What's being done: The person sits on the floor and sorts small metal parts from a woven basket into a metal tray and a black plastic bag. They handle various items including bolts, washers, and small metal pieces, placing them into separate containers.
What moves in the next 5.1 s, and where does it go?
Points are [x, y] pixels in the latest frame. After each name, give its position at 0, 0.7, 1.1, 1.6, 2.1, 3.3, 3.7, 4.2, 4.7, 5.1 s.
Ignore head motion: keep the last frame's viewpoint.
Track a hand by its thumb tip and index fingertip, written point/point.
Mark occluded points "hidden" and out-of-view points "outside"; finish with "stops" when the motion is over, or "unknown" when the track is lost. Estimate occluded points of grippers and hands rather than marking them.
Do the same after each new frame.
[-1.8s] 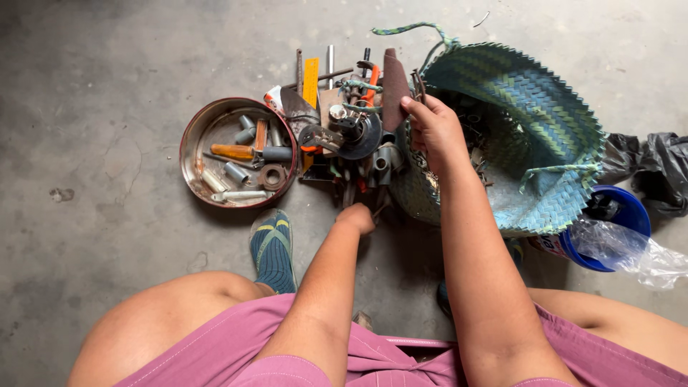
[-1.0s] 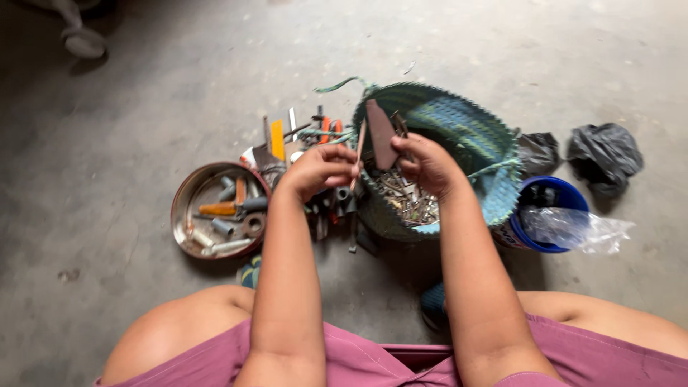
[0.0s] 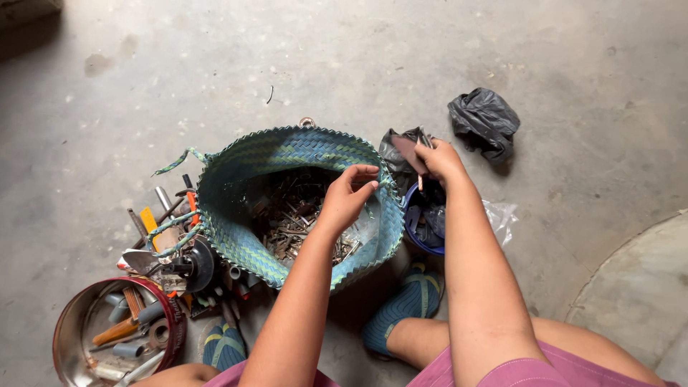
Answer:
brown sandpaper piece: [407, 153] [408, 202] [445, 141] [444, 147] [402, 155] [423, 150] hidden hidden hidden hidden
thin brown strip: [420, 178] hidden hidden [435, 188] hidden hidden hidden hidden hidden hidden
few long rusty nails: [427, 140] [439, 127] [451, 115] [455, 167] hidden hidden [417, 148] [456, 162] hidden hidden
small open black plastic bag: [396, 153] [384, 157] [402, 166] [400, 154] [399, 154] [402, 155] [397, 158] [407, 151] [408, 158] [408, 158]
left hand: [375, 186]/[374, 172] [381, 169]/[377, 155] [404, 182]/[393, 156] [394, 171]/[383, 138] [394, 181]/[400, 133] [402, 185]/[394, 136] [404, 184]/[390, 137] [397, 166]/[379, 135] [351, 174]/[340, 155] [310, 192]/[300, 179]
right hand: [421, 145]/[432, 143] [417, 193]/[403, 184] [464, 139]/[446, 132] [455, 147]/[444, 150] [412, 167]/[407, 148] [421, 150]/[428, 138] [405, 157]/[408, 144] [448, 171]/[443, 175] [437, 206]/[436, 200] [379, 176]/[375, 170]

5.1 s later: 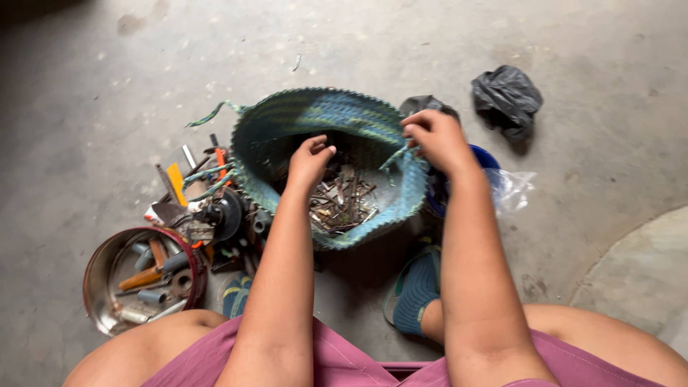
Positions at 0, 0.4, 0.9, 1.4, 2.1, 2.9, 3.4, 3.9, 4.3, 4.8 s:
bunch of long nails: hidden hidden hidden hidden [332, 161] [347, 157] [337, 152] [319, 154] [321, 151] [315, 155]
left hand: [335, 150]/[324, 138] [315, 213]/[312, 208] [318, 224]/[319, 226] [323, 219]/[321, 219] [309, 166]/[329, 170] [335, 156]/[350, 148] [330, 156]/[339, 138] [314, 165]/[312, 136] [305, 161]/[306, 138] [313, 164]/[313, 139]
right hand: [408, 133]/[404, 129] [363, 176]/[367, 177] [345, 205]/[374, 194] [340, 213]/[355, 204] [331, 150]/[329, 155] [344, 115]/[329, 119] [368, 116]/[385, 90] [328, 136]/[325, 123] [344, 121]/[341, 122] [319, 141]/[321, 141]

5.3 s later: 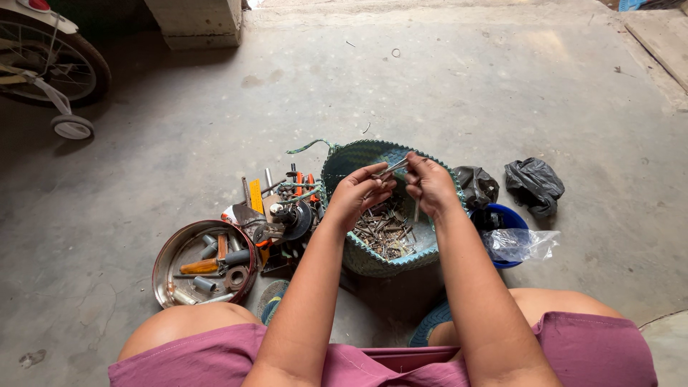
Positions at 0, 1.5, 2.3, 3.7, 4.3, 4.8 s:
bunch of long nails: [396, 172] [392, 170] [480, 217] hidden hidden hidden
left hand: [378, 182]/[384, 165] [394, 178]/[366, 137] [456, 209]/[438, 165] [341, 238]/[340, 231] [345, 244]/[346, 249] [344, 242]/[345, 247]
right hand: [412, 153]/[412, 165] [397, 169]/[392, 175] [483, 216]/[483, 221] [367, 244]/[368, 215] [360, 259]/[350, 252] [364, 260]/[348, 249]

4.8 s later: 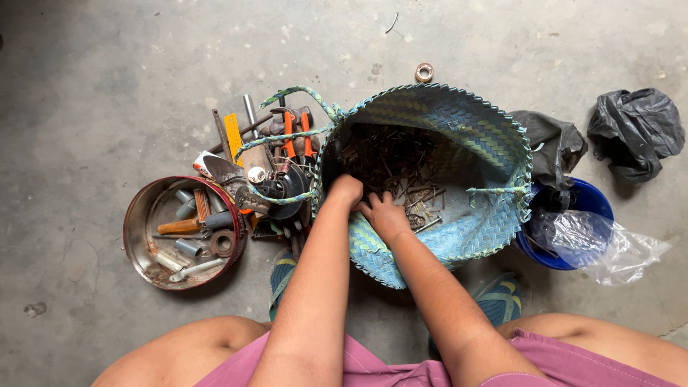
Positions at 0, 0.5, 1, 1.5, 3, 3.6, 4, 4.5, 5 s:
handful of bolts and small metal pieces: hidden hidden [434, 164] [521, 190] [555, 213] [549, 210] [545, 206] [550, 204] [557, 209]
small brass piece: hidden hidden hidden [543, 202] hidden [560, 218] [559, 214] [570, 211] [583, 214]
left hand: [357, 190]/[357, 195] [367, 167]/[366, 167] [419, 143]/[461, 149] [504, 154]/[569, 146] [555, 176]/[616, 177] [549, 177]/[589, 171] [544, 174]/[583, 167] [543, 169]/[590, 163] [555, 170]/[611, 165]
right hand: [379, 218]/[361, 202] [394, 192]/[392, 184] [446, 168]/[433, 143] [622, 225]/[614, 200] [577, 224]/[586, 218] [620, 216]/[624, 199] [643, 218]/[650, 216] [627, 207]/[628, 204] [610, 216]/[612, 214]

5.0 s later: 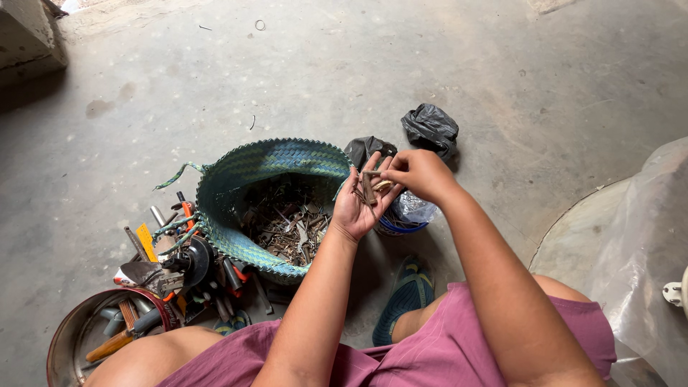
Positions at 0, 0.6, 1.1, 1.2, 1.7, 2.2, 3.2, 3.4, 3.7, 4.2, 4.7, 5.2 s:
handful of bolts and small metal pieces: [368, 188] [364, 185] [351, 186] [346, 190] [352, 187] [355, 191] [364, 184] [367, 179] [372, 178] [386, 172] hidden hidden
left hand: [351, 165]/[378, 151] [348, 163]/[372, 148] [334, 171]/[351, 155] [329, 174]/[345, 159] [329, 171]/[355, 155] [332, 164]/[378, 156] [324, 165]/[368, 153] [325, 164]/[368, 153] [328, 166]/[373, 153] [328, 170]/[366, 157] [339, 167]/[385, 164] [351, 163]/[396, 167]
right hand: [382, 176]/[389, 176] [381, 184]/[379, 168] [387, 182]/[387, 171] [402, 180]/[405, 171] [386, 158]/[388, 152] [379, 171]/[375, 164] [371, 188]/[371, 176] [363, 189]/[374, 172] [370, 191]/[375, 170] [394, 181]/[396, 170] [379, 188]/[375, 178] [385, 195]/[378, 186]

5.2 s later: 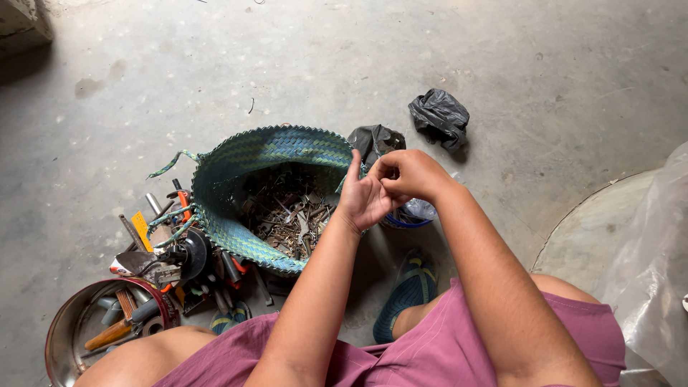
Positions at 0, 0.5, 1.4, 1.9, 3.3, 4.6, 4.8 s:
handful of screws and bent metal parts: hidden hidden hidden hidden [308, 210] [366, 166] [369, 167]
left hand: [353, 149]/[401, 154] [283, 162]/[299, 165] [305, 265]/[297, 254] [297, 266]/[295, 259] [282, 191]/[312, 179] [351, 150]/[372, 130] [353, 151]/[377, 134]
right hand: [388, 184]/[382, 174] [407, 141]/[408, 133] [312, 262]/[296, 259] [310, 258]/[308, 257] [298, 210]/[300, 203] [385, 172]/[385, 159] [388, 162]/[384, 155]

